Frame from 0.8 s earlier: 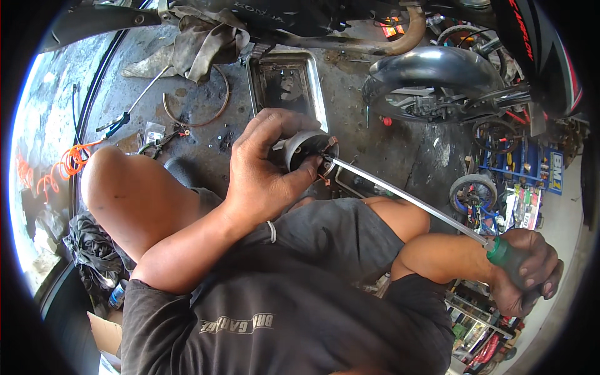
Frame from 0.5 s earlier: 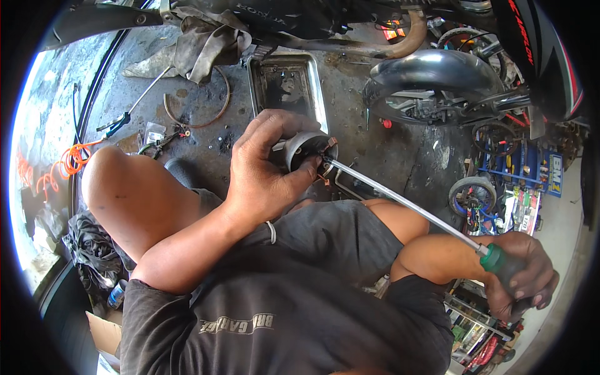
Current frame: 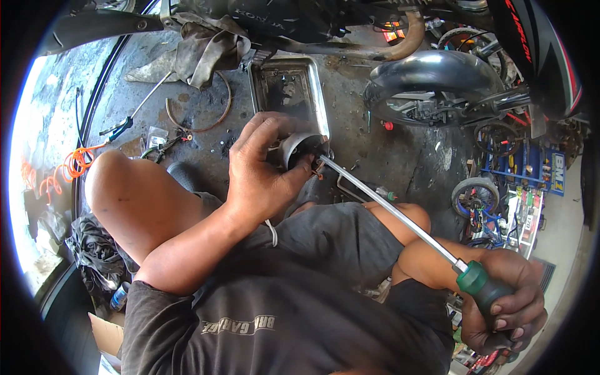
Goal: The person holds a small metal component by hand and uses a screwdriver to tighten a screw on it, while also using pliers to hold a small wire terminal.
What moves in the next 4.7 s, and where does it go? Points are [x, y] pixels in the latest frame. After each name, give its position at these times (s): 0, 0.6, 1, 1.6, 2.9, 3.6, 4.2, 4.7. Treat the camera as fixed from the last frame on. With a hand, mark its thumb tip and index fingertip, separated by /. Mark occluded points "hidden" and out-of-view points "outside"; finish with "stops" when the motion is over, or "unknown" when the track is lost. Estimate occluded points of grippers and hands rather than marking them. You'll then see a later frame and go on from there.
round metal motor end cap: [304, 153] [292, 138] [289, 136] [285, 134] [286, 138] [289, 142] [286, 138] [285, 139]
long screwdriver with green and black handle: [427, 238] [441, 193] [446, 203] [451, 185] [444, 213] [438, 227] [443, 206] [439, 212]
left hand: [302, 158]/[303, 130] [293, 144]/[284, 116] [294, 145]/[282, 116] [292, 142]/[279, 113] [295, 144]/[284, 116] stops
right hand: [500, 345]/[507, 342] [524, 318]/[569, 259] unknown

